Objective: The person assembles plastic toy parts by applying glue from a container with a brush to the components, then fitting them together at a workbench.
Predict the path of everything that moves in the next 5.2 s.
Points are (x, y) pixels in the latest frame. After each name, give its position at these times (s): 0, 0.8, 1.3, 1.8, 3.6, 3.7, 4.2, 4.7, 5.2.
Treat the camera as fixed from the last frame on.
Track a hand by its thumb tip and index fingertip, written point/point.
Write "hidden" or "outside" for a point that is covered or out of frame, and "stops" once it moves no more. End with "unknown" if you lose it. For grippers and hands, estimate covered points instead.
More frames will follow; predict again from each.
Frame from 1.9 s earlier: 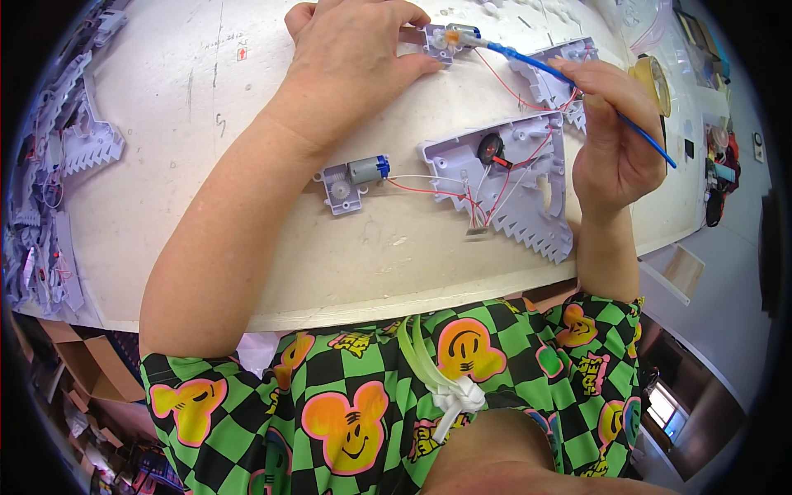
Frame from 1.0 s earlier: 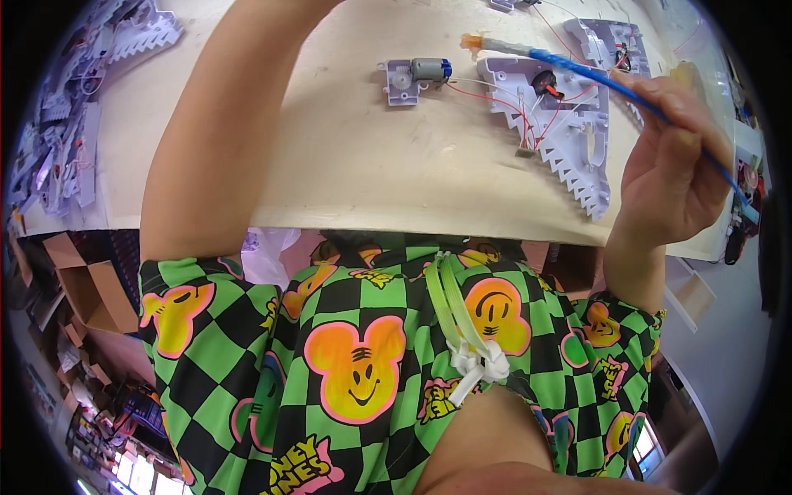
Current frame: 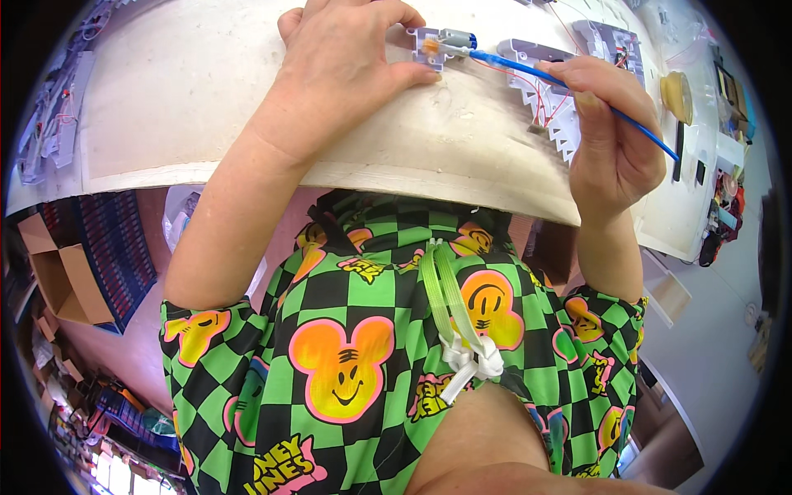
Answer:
blue-handled glue brush: (557, 82) (565, 78) (558, 68) (585, 78) (578, 99) (575, 96) (631, 88) (694, 127) (676, 120)
small gearbox with motor: (439, 46) (442, 51) (446, 49) (456, 65) (467, 69) (465, 71) (472, 54) (428, 59) outside
left hand: (423, 75)/(411, 33) (426, 76)/(414, 39) (428, 76)/(416, 36) (432, 101)/(434, 55) (429, 76)/(415, 44) (433, 78)/(417, 46) (418, 66)/(409, 22) (336, 84)/(335, 44) (307, 35)/outside
right hand: (590, 92)/(579, 76) (588, 82)/(578, 68) (574, 71)/(563, 57) (582, 83)/(585, 76) (590, 102)/(584, 76) (591, 100)/(583, 78) (663, 110)/(656, 86) (701, 137)/(700, 128) (682, 120)/(675, 116)

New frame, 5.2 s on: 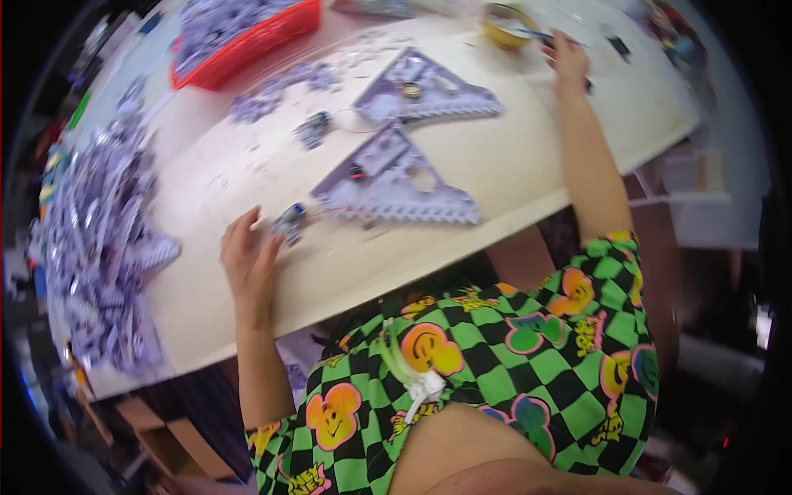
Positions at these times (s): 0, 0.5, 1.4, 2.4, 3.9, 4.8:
small gearbox with motor: (313, 129) (313, 129) (313, 129) (313, 129) (313, 129) (291, 147)
lavender gearbox cover: hidden hidden hidden (144, 49) (312, 112) (310, 135)
left hand: (273, 241)/(254, 214) (213, 115)/(202, 92) (176, 42)/(170, 37) (136, 53)/(134, 57) (252, 148)/(246, 126) (302, 161)/(284, 125)
right hand: (546, 31)/(542, 33) (500, 43)/(493, 48) (472, 82)/(468, 79) (462, 85)/(458, 82) (327, 104)/(327, 84) (331, 124)/(327, 108)

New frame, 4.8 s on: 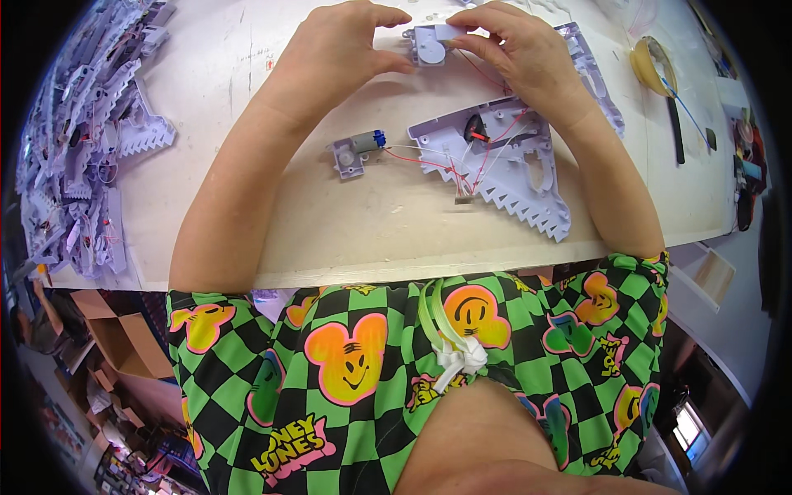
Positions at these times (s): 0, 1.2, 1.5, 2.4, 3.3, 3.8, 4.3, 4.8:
small gearbox with motor: (415, 43) (428, 33) (423, 34) (440, 36) (424, 36) stops
lavender gearbox cover: (431, 42) (435, 35) (432, 35) (441, 28) (425, 29) stops
left hand: (409, 65)/(399, 20) (432, 57)/(420, 21) (425, 60)/(417, 23) (433, 53)/(421, 16) (419, 57)/(399, 22) (415, 58)/(400, 24) (414, 59)/(402, 21) (423, 55)/(402, 28)
right hand: (462, 42)/(462, 25) (461, 34)/(462, 22) (459, 35)/(459, 24) (489, 39)/(490, 33) (474, 38)/(465, 38) (452, 37)/(448, 35) (443, 37)/(439, 31) (450, 23)/(442, 16)

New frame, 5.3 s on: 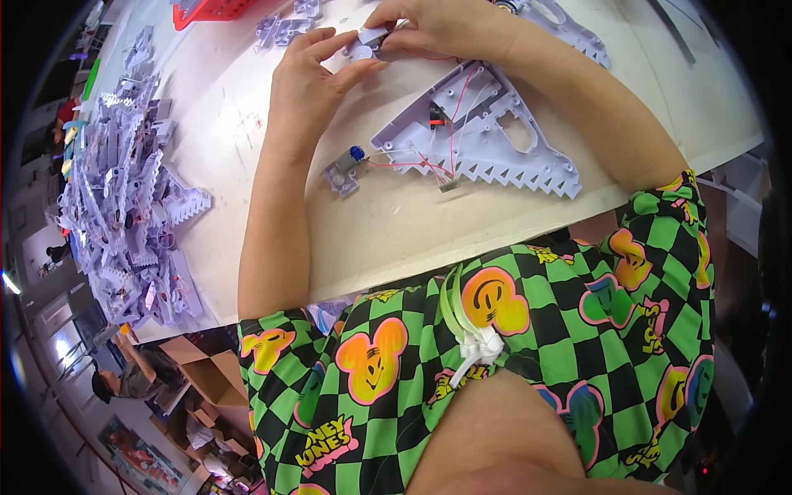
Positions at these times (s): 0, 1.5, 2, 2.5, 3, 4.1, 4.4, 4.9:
small gearbox with motor: (366, 49) (377, 50) (378, 50) (365, 48) (374, 51) (388, 65) (384, 63) (387, 50)
lavender gearbox cover: (368, 41) (373, 32) (373, 34) (361, 36) (363, 39) (385, 55) (380, 54) (369, 38)
left hand: (371, 63)/(348, 34) (380, 72)/(365, 25) (370, 63)/(361, 24) (361, 65)/(348, 24) (369, 66)/(355, 27) (380, 87)/(368, 34) (385, 85)/(374, 32) (355, 66)/(363, 38)
right hand: (388, 42)/(383, 27) (395, 53)/(346, 15) (392, 46)/(355, 24) (374, 48)/(342, 24) (390, 36)/(352, 28) (405, 63)/(357, 46) (399, 61)/(352, 47) (393, 66)/(336, 19)

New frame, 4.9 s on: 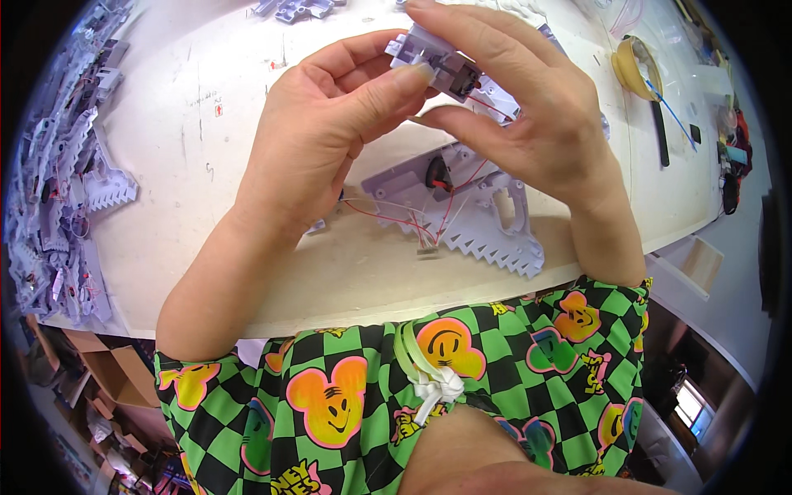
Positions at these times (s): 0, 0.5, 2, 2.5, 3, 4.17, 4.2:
small gearbox with motor: (438, 67) (451, 82) (419, 43) (416, 35) outside hidden hidden
lavender gearbox cover: (431, 46) (448, 55) (411, 27) (423, 24) outside hidden hidden
left hand: (404, 71)/(407, 40) (415, 103)/(415, 24) (375, 48)/outside (399, 55)/(390, 8) outside outside outside
right hand: (437, 88)/(423, 10) (456, 95)/(457, 22) (442, 76)/(450, 27) (445, 70)/(437, 30) outside (548, 14)/(547, 6) (544, 11)/(542, 2)

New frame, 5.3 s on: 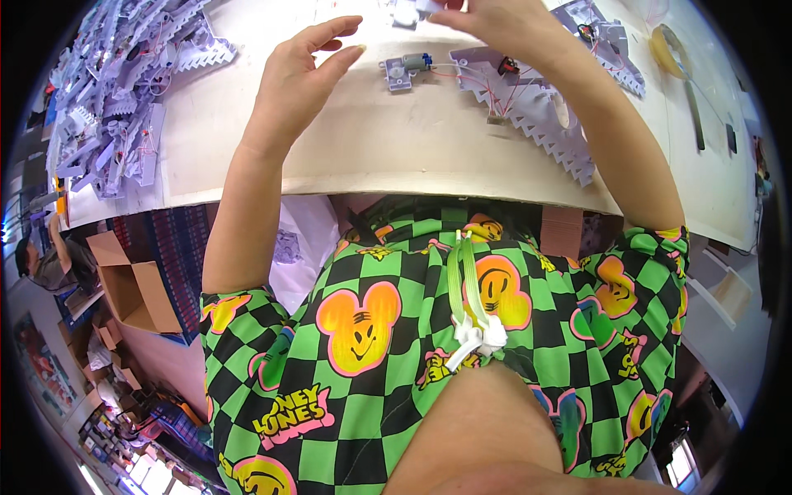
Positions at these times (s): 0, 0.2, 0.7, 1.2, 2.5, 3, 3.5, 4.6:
small gearbox with motor: (403, 69) (403, 69) (400, 72) (409, 69) (405, 65) (399, 62) (434, 66) (436, 78)
lavender gearbox cover: (411, 11) (449, 18) (403, 68) (399, 76) (406, 61) (403, 60) (442, 54) (439, 60)
left hand: (362, 54)/(360, 22) (396, 85)/(387, 35) (393, 92)/(383, 40) (413, 98)/(395, 45) (406, 88)/(393, 53) (398, 83)/(386, 48) (412, 75)/(414, 50) (417, 104)/(409, 44)
right hand: (442, 16)/(449, 9) (478, 20)/(482, 6) (448, 54)/(447, 40) (441, 58)/(437, 46) (438, 65)/(433, 43) (426, 64)/(426, 49) (455, 84)/(443, 48) (465, 106)/(463, 55)

